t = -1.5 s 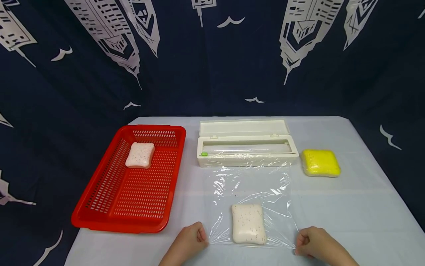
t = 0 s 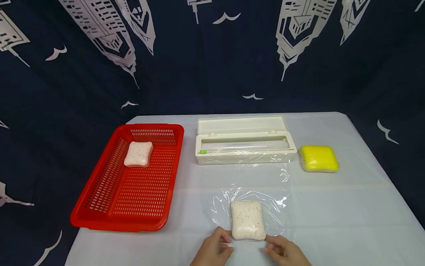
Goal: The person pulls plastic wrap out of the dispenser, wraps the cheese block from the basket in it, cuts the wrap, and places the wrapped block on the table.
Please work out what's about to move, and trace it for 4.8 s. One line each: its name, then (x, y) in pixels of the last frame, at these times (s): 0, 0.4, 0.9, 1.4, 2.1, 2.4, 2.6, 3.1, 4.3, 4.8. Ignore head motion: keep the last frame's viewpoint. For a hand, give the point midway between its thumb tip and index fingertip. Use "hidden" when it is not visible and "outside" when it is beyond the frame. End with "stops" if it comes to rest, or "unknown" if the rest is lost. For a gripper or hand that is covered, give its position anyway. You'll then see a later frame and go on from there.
white speckled cheese block: (248, 220) (247, 213) (247, 194) (244, 185) (243, 179) stops
sheet of clear plastic wrap: (248, 204) (248, 198) (248, 187) (245, 180) stops
left hand: (237, 246) (234, 237) (236, 203) (235, 183) (228, 173) (224, 171) (224, 172) (229, 175) (231, 177) (220, 166)
right hand: (268, 244) (270, 232) (268, 203) (265, 183) (267, 170) (270, 170) (268, 171) (267, 173) (263, 175) (265, 166)

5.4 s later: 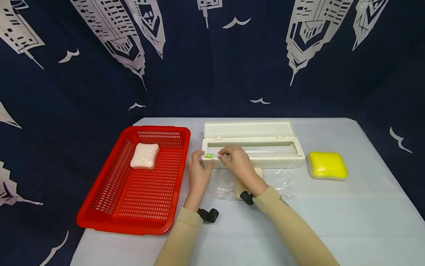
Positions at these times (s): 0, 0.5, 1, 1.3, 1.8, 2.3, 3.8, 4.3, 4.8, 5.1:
green slide cutter: (209, 156) (209, 156) (209, 156) (209, 156) (209, 156) (209, 155) (254, 155) (278, 155) (301, 156) (302, 157)
right hand: (224, 155) (219, 157) (223, 159) (223, 157) (214, 156) (217, 156) (260, 157) (286, 157) (315, 162) (317, 164)

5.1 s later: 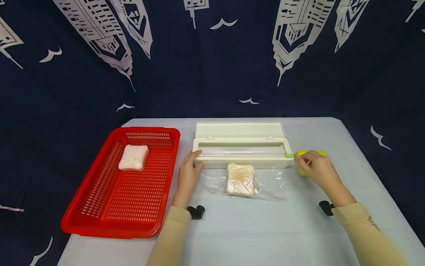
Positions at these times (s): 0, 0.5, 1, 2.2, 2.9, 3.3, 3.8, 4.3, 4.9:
white speckled cheese block: (240, 180) (240, 180) (240, 180) (240, 180) (240, 179) (240, 183) (243, 201) stops
sheet of clear plastic wrap: (242, 181) (242, 181) (242, 183) (240, 182) (240, 181) (240, 184) (243, 202) stops
left hand: (206, 157) (209, 170) (213, 173) (215, 172) (219, 187) (215, 186) (211, 200) (211, 195) (230, 189)
right hand: (303, 162) (281, 168) (279, 169) (274, 170) (271, 184) (275, 184) (279, 203) (270, 194) (252, 186)

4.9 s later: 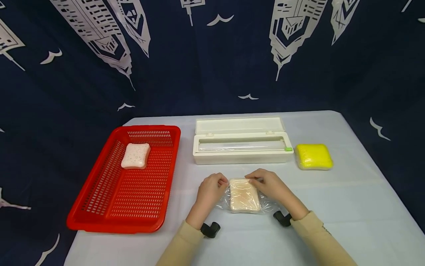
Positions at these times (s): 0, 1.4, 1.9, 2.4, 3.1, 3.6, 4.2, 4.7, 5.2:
left hand: (231, 184) (233, 195) (223, 187) (220, 198) (225, 191) (226, 192) (227, 193) (223, 191) (230, 189)
right hand: (253, 180) (266, 193) (273, 186) (279, 201) (272, 193) (257, 195) (243, 205) (260, 195) (258, 201)

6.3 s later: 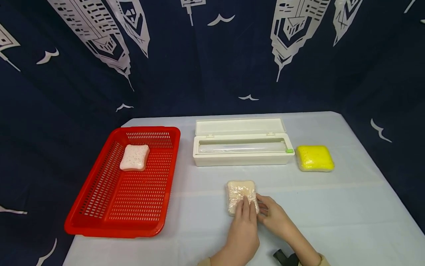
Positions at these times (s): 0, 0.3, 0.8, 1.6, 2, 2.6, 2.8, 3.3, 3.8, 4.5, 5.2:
white speckled cheese block: (242, 197) (242, 197) (242, 198) (243, 189) (240, 195) (239, 198) (238, 198) (237, 194) (238, 194) (236, 194) (259, 188)
sheet of clear plastic wrap: (242, 197) (242, 197) (242, 198) (243, 190) (240, 195) (239, 198) (238, 198) (237, 194) (238, 194) (236, 194) (259, 188)
left hand: (257, 214) (255, 206) (230, 185) (235, 181) (233, 200) (229, 210) (239, 222) (237, 213) (230, 206) (213, 191) (212, 192)
right hand: (260, 206) (262, 202) (260, 187) (261, 184) (258, 205) (263, 189) (258, 180) (259, 191) (260, 199) (247, 192) (270, 188)

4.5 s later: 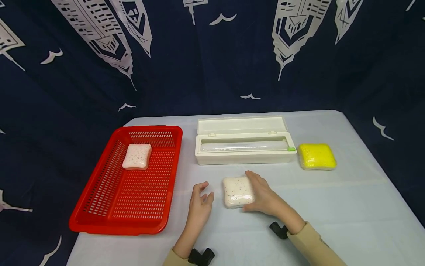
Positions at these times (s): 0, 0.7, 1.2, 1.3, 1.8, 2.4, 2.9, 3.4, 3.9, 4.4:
white speckled cheese block: (238, 192) (261, 187) (327, 186) (329, 186) stops
sheet of clear plastic wrap: (238, 192) (261, 187) (327, 186) (329, 186) stops
left hand: (215, 189) (214, 191) (214, 191) (214, 192) (215, 192) (212, 169) (212, 152) (213, 151) (212, 146) (214, 144)
right hand: (249, 190) (272, 187) (337, 186) (340, 185) (342, 183) (309, 163) (290, 150) (290, 147) (288, 142) (287, 142)

